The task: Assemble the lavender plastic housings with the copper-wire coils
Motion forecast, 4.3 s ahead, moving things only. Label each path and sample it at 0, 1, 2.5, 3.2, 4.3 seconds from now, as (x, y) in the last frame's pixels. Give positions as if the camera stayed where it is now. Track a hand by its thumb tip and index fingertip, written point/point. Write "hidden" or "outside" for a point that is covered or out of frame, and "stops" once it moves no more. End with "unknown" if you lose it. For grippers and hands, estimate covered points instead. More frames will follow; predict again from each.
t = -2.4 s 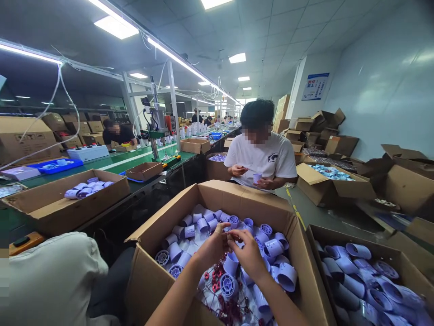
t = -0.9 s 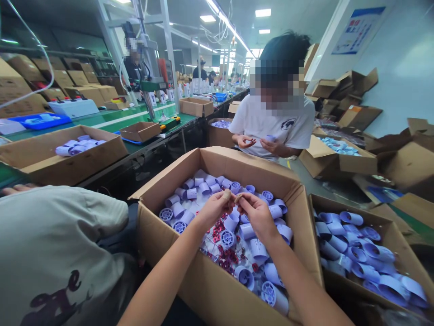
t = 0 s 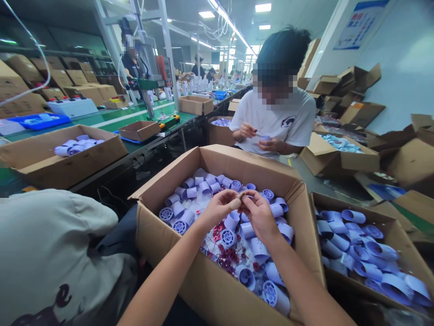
left hand: (243, 201)/(239, 200) (235, 200)/(240, 201) (237, 201)/(231, 198) (239, 197)/(237, 200) (233, 198)/(237, 198)
right hand: (241, 195)/(241, 196) (240, 200)/(234, 201) (238, 203)/(234, 205) (242, 197)/(237, 199) (237, 199)/(230, 199)

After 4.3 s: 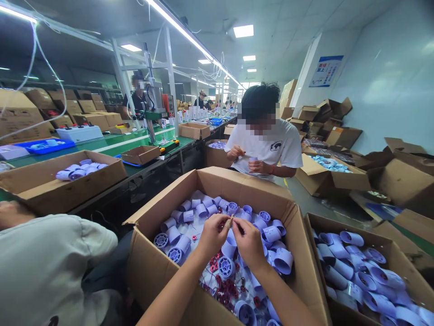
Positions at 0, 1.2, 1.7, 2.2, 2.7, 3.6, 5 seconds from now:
left hand: (230, 222)/(234, 222) (226, 226)/(230, 228) (228, 221)/(227, 223) (232, 220)/(231, 218) (231, 218)/(231, 219) (224, 215)/(224, 220) (228, 220)/(229, 221)
right hand: (234, 222)/(227, 222) (236, 221)/(231, 224) (237, 218)/(234, 220) (234, 220)/(230, 223) (230, 225)/(228, 229) (242, 219)/(242, 224) (230, 224)/(228, 219)

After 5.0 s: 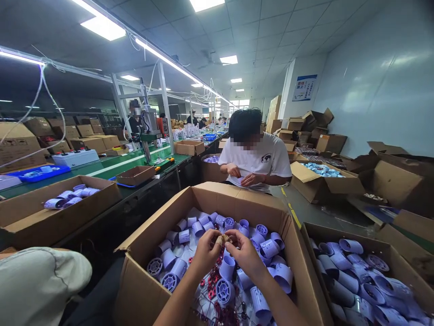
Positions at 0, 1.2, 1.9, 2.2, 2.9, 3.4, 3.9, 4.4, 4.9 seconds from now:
left hand: (222, 237)/(224, 239) (221, 243)/(225, 246) (224, 240)/(228, 242) (224, 241)/(228, 244) (217, 239)/(219, 245) (218, 235)/(216, 239) (207, 237)/(205, 242) (213, 242)/(213, 242) (214, 233)/(210, 238)
right hand: (225, 242)/(223, 236) (224, 237)/(224, 238) (225, 237)/(229, 240) (226, 236)/(234, 241) (237, 229)/(242, 236) (232, 234)/(231, 235) (231, 240)/(230, 238) (222, 242)/(223, 242) (238, 233)/(237, 235)

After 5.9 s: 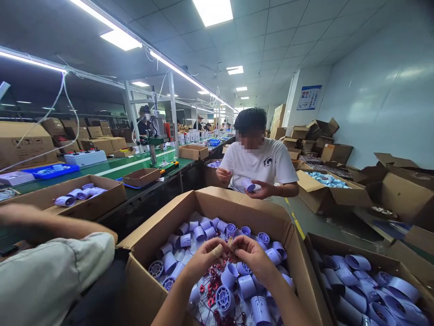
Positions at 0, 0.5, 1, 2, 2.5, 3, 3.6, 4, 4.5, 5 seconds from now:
strip of beige tape: (229, 244) (227, 240) (224, 238) (229, 246) (234, 238) (230, 242) (234, 246) (233, 245) (240, 240) (241, 242)
left hand: (223, 248)/(228, 251) (216, 239)/(226, 233) (212, 234)/(220, 229) (225, 250)/(233, 249) (231, 253)/(232, 251) (228, 246)/(226, 248) (230, 247)/(225, 251) (228, 248)/(229, 247) (233, 258)/(239, 251) (234, 261)/(237, 253)
right hand: (231, 251)/(232, 247) (229, 247)/(231, 241) (230, 243)/(234, 243) (227, 244)/(227, 246) (235, 238)/(232, 244) (233, 240)/(236, 239) (230, 246)/(236, 240) (234, 243)/(241, 241) (235, 238)/(237, 236) (234, 239)/(234, 244)

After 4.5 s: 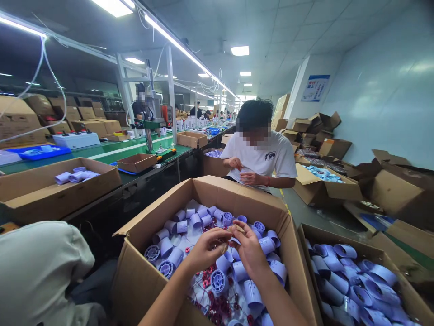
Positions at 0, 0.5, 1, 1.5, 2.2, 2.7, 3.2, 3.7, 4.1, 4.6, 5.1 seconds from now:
strip of beige tape: (237, 229) (239, 232) hidden hidden (229, 235) stops
left hand: (230, 246)/(235, 239) (231, 249)/(234, 241) (229, 250)/(231, 236) (226, 254)/(231, 230) (228, 250)/(225, 237) (218, 249)/(224, 239) (213, 252)/(220, 240) (220, 246)/(224, 235) (223, 240)/(223, 234) (231, 242)/(234, 235) (225, 232)/(229, 241)
right hand: (233, 227)/(234, 225) (231, 228)/(231, 233) (230, 229)/(231, 233) (231, 226)/(230, 230) (229, 232)/(225, 222) (232, 234)/(221, 223) (230, 231)/(224, 233) (225, 236)/(218, 238) (224, 230)/(223, 234) (225, 230)/(227, 232) (225, 231)/(225, 235)

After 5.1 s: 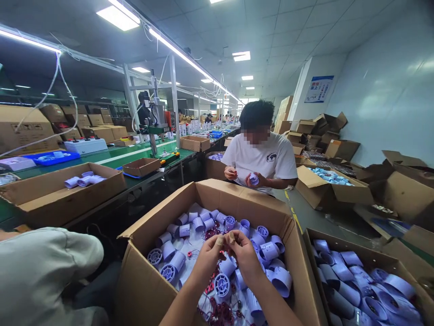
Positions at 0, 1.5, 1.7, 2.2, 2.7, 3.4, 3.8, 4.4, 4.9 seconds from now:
left hand: (226, 235)/(230, 245) (227, 236)/(230, 245) (231, 234)/(227, 246) (230, 237)/(224, 244) (230, 242)/(226, 246) (235, 242)/(227, 247) (233, 242)/(227, 235) (236, 243)/(233, 244) (236, 241)/(233, 244)
right hand: (226, 235)/(226, 239) (228, 233)/(229, 238) (228, 234)/(229, 239) (231, 235)/(226, 238) (229, 233)/(229, 237) (234, 235)/(236, 234) (233, 235)/(234, 235) (237, 234)/(237, 231) (233, 232)/(232, 232)

